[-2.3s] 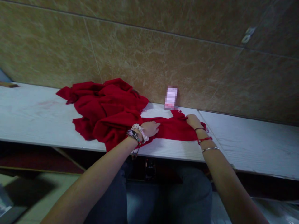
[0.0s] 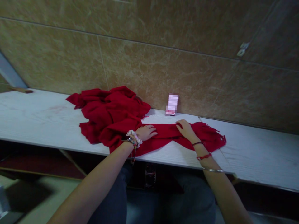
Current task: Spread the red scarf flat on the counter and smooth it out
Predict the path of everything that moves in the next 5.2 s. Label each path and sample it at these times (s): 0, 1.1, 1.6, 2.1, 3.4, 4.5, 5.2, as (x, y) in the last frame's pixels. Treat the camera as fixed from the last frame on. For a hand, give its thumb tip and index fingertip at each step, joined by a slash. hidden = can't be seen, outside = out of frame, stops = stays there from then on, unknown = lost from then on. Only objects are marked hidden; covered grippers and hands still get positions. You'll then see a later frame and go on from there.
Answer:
red fringed scarf: (132, 124) (144, 141) (136, 133) (134, 131) (142, 133) (132, 126) (137, 133)
left hand: (157, 132)/(156, 131) (149, 136)/(154, 121) (123, 127)/(119, 116) (104, 121)/(108, 118) (122, 147)/(134, 129) (155, 123)/(152, 120) (180, 128)/(176, 122)
right hand: (177, 125)/(175, 123) (177, 140)/(181, 131) (150, 134)/(152, 126) (153, 134)/(155, 127) (180, 128)/(181, 122) (172, 132)/(173, 127) (193, 124)/(190, 121)

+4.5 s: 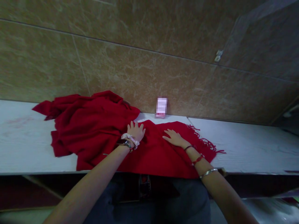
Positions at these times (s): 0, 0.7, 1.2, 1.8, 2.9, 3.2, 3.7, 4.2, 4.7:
red fringed scarf: (121, 134) (127, 140) (125, 134) (123, 135) (123, 133) (123, 132) (124, 132) (124, 133) (126, 135)
left hand: (145, 129)/(142, 126) (172, 131)/(167, 125) (161, 135)/(158, 127) (160, 132)/(158, 127) (167, 147)/(164, 134) (167, 150)/(163, 133) (166, 150)/(163, 133) unknown
right hand: (164, 136)/(165, 130) (183, 125)/(181, 122) (179, 127)/(177, 122) (186, 126)/(184, 123) (192, 132)/(188, 129) (190, 133)/(187, 132) (194, 131)/(194, 132) (192, 139)/(186, 137) (194, 146)/(191, 147)

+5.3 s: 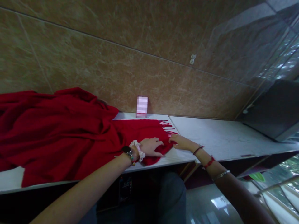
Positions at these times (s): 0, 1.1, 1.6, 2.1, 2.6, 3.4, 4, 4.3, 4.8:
left hand: (160, 152)/(162, 144) (154, 139)/(156, 139) (155, 143)/(157, 143) (157, 149)/(158, 148) (158, 144)/(159, 143) (156, 138)/(154, 129) (151, 141)/(146, 129) stops
right hand: (174, 145)/(169, 145) (171, 136)/(168, 134) (187, 137)/(184, 137) (178, 144)/(173, 143) (195, 139)/(188, 139) (169, 132)/(167, 127) (166, 128)/(166, 124) (164, 127)/(161, 128) (165, 126)/(160, 127)

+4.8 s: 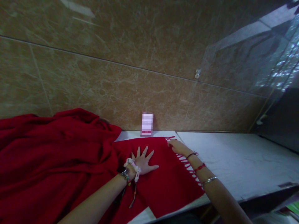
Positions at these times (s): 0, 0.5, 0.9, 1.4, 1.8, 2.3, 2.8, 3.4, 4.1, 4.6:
red fringed scarf: (97, 165) (97, 165) (96, 165) (97, 164) (97, 163) (97, 163) (97, 163) (94, 166) (94, 170) (97, 174)
right hand: (174, 146)/(169, 146) (178, 146)/(172, 147) (185, 143)/(180, 143) (180, 143)/(176, 141) (166, 144)/(165, 139) (167, 145)/(166, 140) (179, 143)/(178, 138) (172, 155)/(169, 148) (162, 160)/(160, 151) (149, 157)/(149, 147)

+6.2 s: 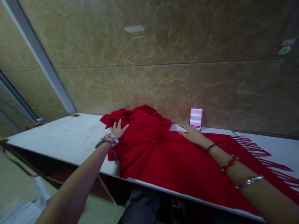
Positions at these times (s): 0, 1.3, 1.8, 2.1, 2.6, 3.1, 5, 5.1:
red fringed scarf: (156, 152) (141, 150) (143, 149) (149, 149) (153, 147) (150, 148) (151, 147) (150, 145)
left hand: (129, 127)/(125, 120) (109, 123)/(103, 119) (136, 151)/(139, 139) (149, 150)/(154, 137) (164, 132)/(166, 129) (152, 155)/(157, 139) (183, 136)/(178, 128) (186, 136)/(181, 129)
right hand: (178, 132)/(178, 126) (134, 121)/(139, 112) (191, 153)/(189, 144) (212, 157)/(210, 145) (208, 156)/(206, 144) unknown

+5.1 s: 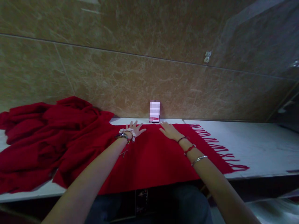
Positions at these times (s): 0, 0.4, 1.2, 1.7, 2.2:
right hand: (160, 130)/(160, 124) (173, 130)/(172, 126) (158, 130)/(158, 126) (193, 128)/(193, 125) (168, 145)/(166, 138)

